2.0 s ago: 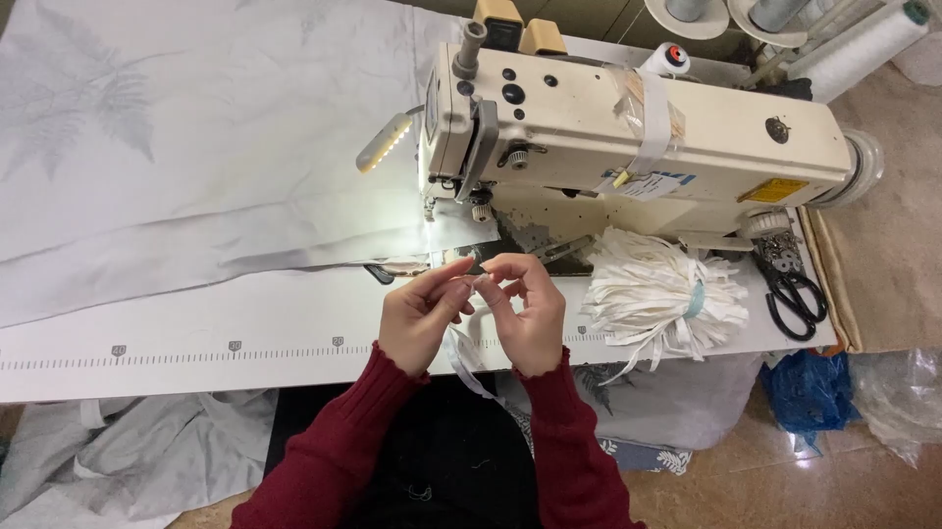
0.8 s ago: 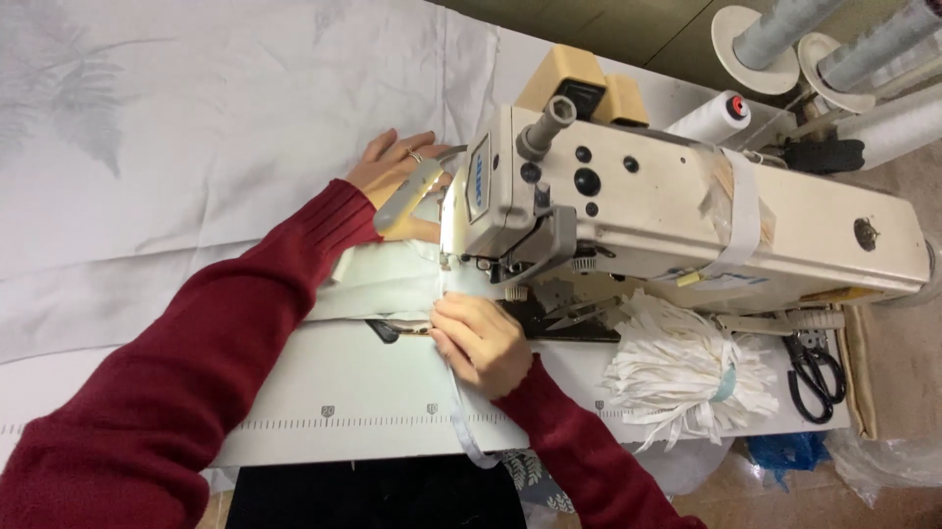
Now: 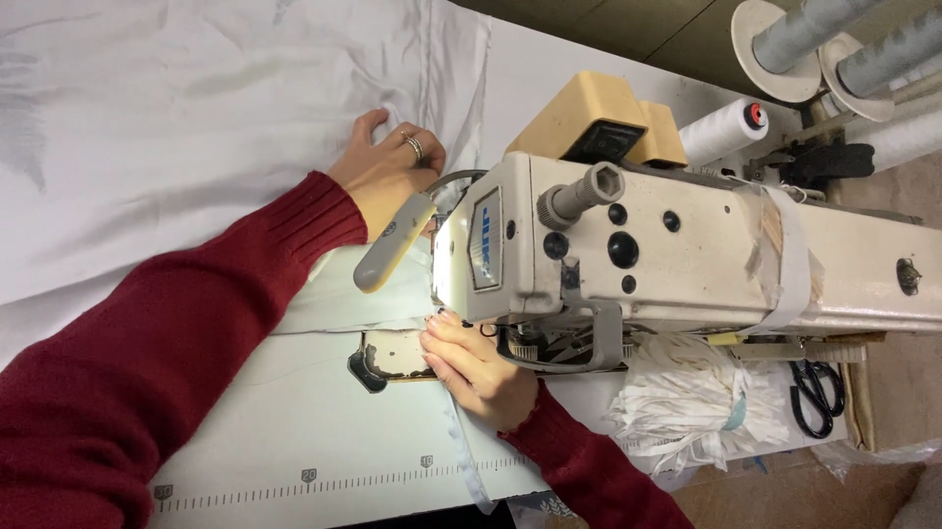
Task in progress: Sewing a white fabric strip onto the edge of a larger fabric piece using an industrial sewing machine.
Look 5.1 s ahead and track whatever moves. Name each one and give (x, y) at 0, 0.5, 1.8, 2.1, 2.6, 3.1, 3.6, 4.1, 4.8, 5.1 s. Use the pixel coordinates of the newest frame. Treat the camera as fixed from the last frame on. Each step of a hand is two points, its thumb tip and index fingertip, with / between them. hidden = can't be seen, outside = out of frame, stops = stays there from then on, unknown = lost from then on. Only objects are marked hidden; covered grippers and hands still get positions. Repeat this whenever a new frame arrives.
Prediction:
large grey fern-print quilted fabric: (221, 154) (207, 155) (185, 183) (185, 198) (185, 196) (199, 197) (194, 190) (208, 204) (182, 192) (176, 195)
left hand: (435, 231)/(420, 195) (367, 237)/(398, 204) (444, 342)/(433, 317) (443, 342)/(432, 318) (445, 343)/(432, 316) (446, 341)/(433, 316) (446, 342)/(435, 317) (451, 344)/(432, 315) (438, 343)/(429, 337) (437, 340)/(428, 336)
right hand: (433, 358)/(424, 339) (571, 371)/(555, 340) (473, 307)/(461, 302) (478, 304)/(464, 304) (472, 304)/(462, 300) (484, 296)/(476, 295) (501, 278)/(495, 278) (479, 306)/(472, 307) (461, 335)/(449, 319) (452, 340)/(441, 328)

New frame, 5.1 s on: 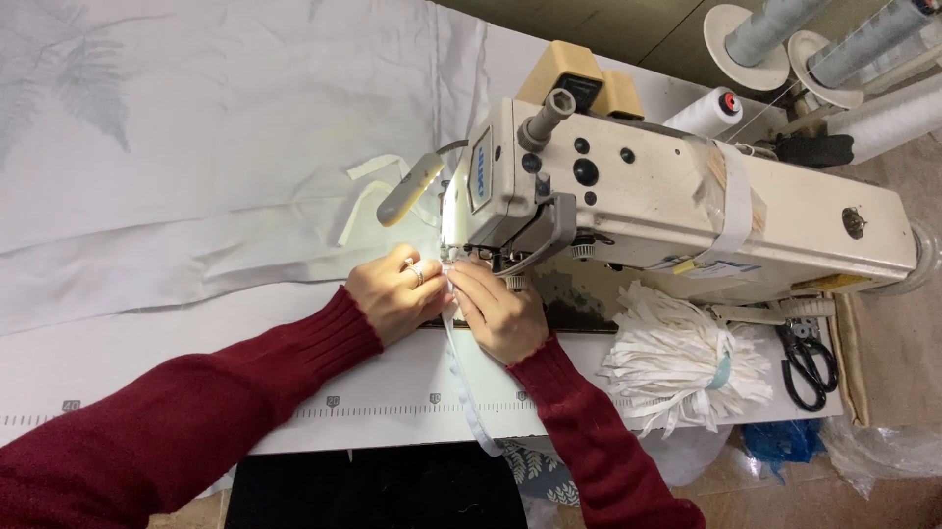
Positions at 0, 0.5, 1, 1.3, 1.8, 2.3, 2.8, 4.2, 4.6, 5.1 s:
long white fabric strip: (458, 367) (462, 366) (456, 347) (427, 395) (502, 495) (464, 419) (464, 408) (445, 439) (432, 436) (445, 436)
large grey fern-print quilted fabric: (235, 154) (229, 146) (188, 117) (182, 147) (163, 384) (232, 418) (240, 365) (201, 413) (219, 434) (237, 426)
left hand: (443, 288)/(436, 286) (159, 298)/(166, 268) outside outside outside (16, 341)/outside outside (428, 492)/(426, 483) outside outside
right hand: (456, 290)/(446, 279) (510, 278)/(510, 277) (435, 379)/(467, 379) (377, 505)/(395, 518) outside outside/(401, 507) outside outside outside outside

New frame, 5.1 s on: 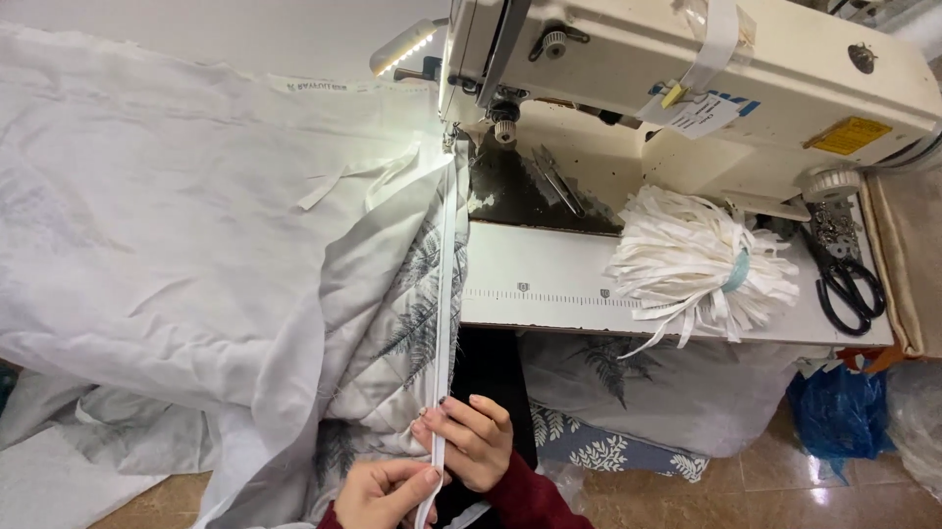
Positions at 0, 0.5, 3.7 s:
long white fabric strip: (443, 323) (446, 307) (463, 232)
large grey fern-print quilted fabric: (235, 250) (218, 257) (280, 172)
left hand: (435, 473)/(448, 482) (228, 406)/(246, 399) (437, 180)/(458, 166)
right hand: (419, 431)/(419, 428) (444, 428)/(453, 442) (909, 222)/(887, 247)

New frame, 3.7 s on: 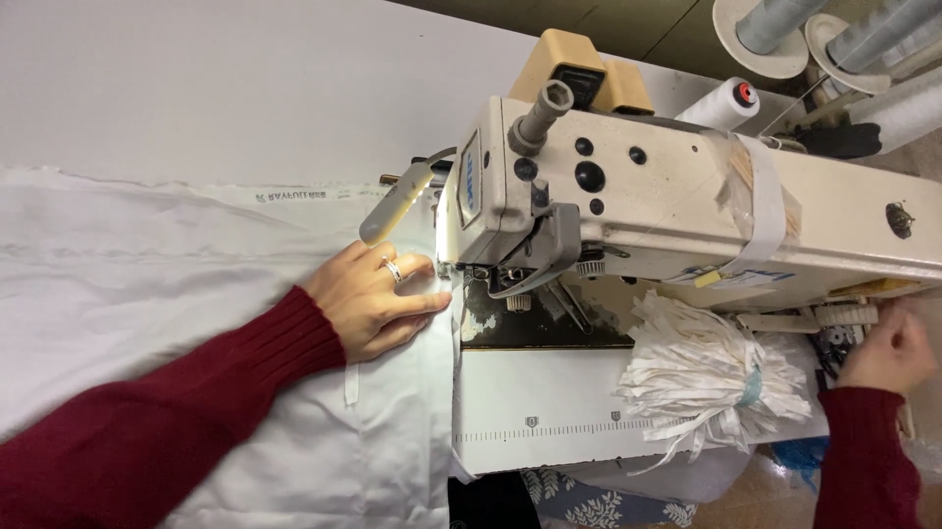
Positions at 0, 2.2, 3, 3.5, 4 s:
long white fabric strip: (458, 382) (422, 512) outside outside outside
large grey fern-print quilted fabric: (235, 338) (192, 416) (137, 522) (126, 528) outside
right hand: (904, 314)/(882, 340) outside outside outside outside

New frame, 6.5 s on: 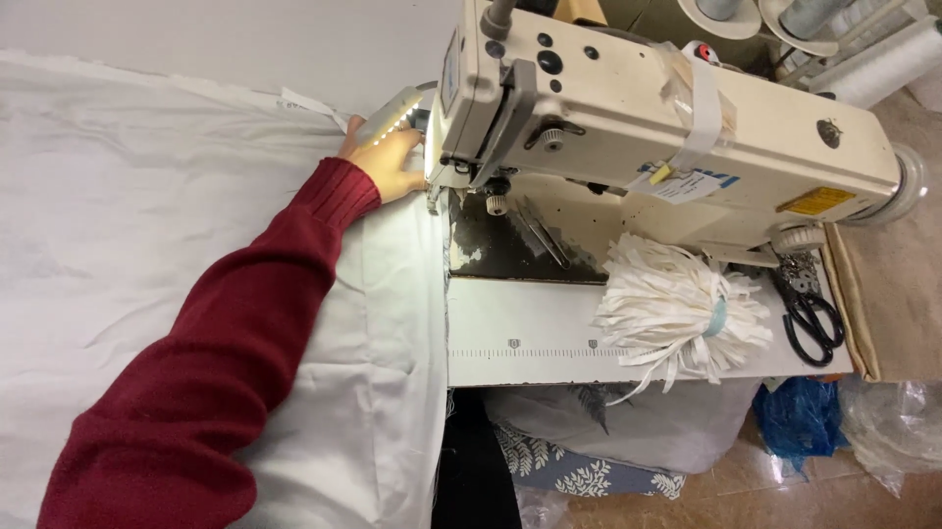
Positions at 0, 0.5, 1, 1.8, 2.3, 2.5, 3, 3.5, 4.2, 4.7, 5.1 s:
long white fabric strip: hidden hidden hidden (425, 296) (423, 313) (400, 365) (451, 416) (459, 437) (488, 518) (468, 478) (441, 511)
large grey fern-print quilted fabric: (221, 294) (232, 272) (270, 200) (223, 198) (158, 222) (170, 217) (220, 227) (157, 292) (187, 348) (201, 335) (166, 420)
left hand: (426, 177)/(417, 155) (414, 123)/(427, 102) (439, 62)/(414, 55) (174, 109)/(79, 8) outside outside (46, 72)/outside (276, 515)/(295, 486) (10, 268)/outside outside outside

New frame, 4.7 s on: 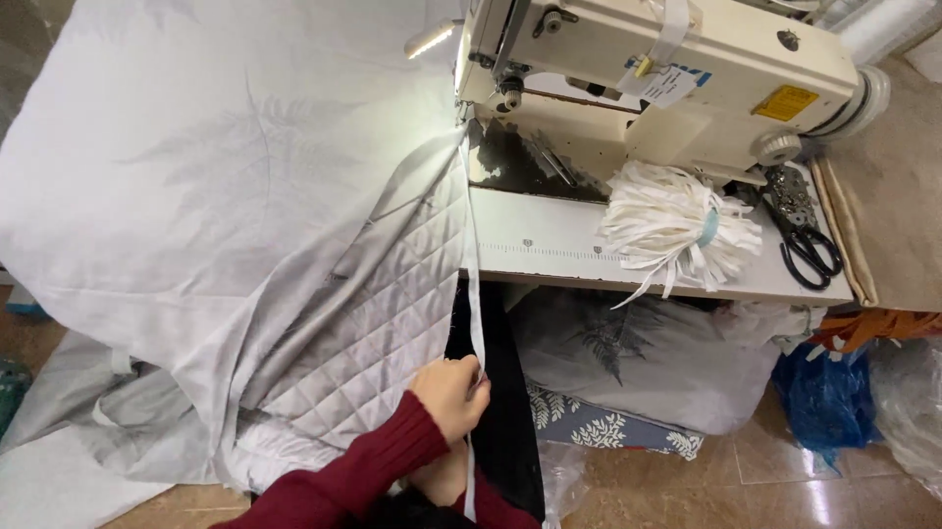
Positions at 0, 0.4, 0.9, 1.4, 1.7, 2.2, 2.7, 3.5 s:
long white fabric strip: (475, 316) (453, 333) (438, 316) (438, 329) (445, 343) (436, 328) (430, 333) hidden
large grey fern-print quilted fabric: (265, 220) (250, 230) (256, 223) (254, 224) (249, 242) (244, 264) (247, 257) (267, 255)
left hand: (493, 386)/(469, 400) (444, 470)/(457, 523) (418, 439)/(414, 456) (416, 498)/(438, 494) (436, 527)/outside (329, 424)/(329, 412) (185, 399)/(196, 374) (428, 453)/(442, 464)
right hand: (416, 460)/(426, 454) (475, 395)/(432, 406) (450, 404)/(434, 391) (401, 413)/(389, 406) (427, 486)/(405, 456) (413, 464)/(410, 459) (416, 474)/(405, 457) (435, 470)/(440, 476)

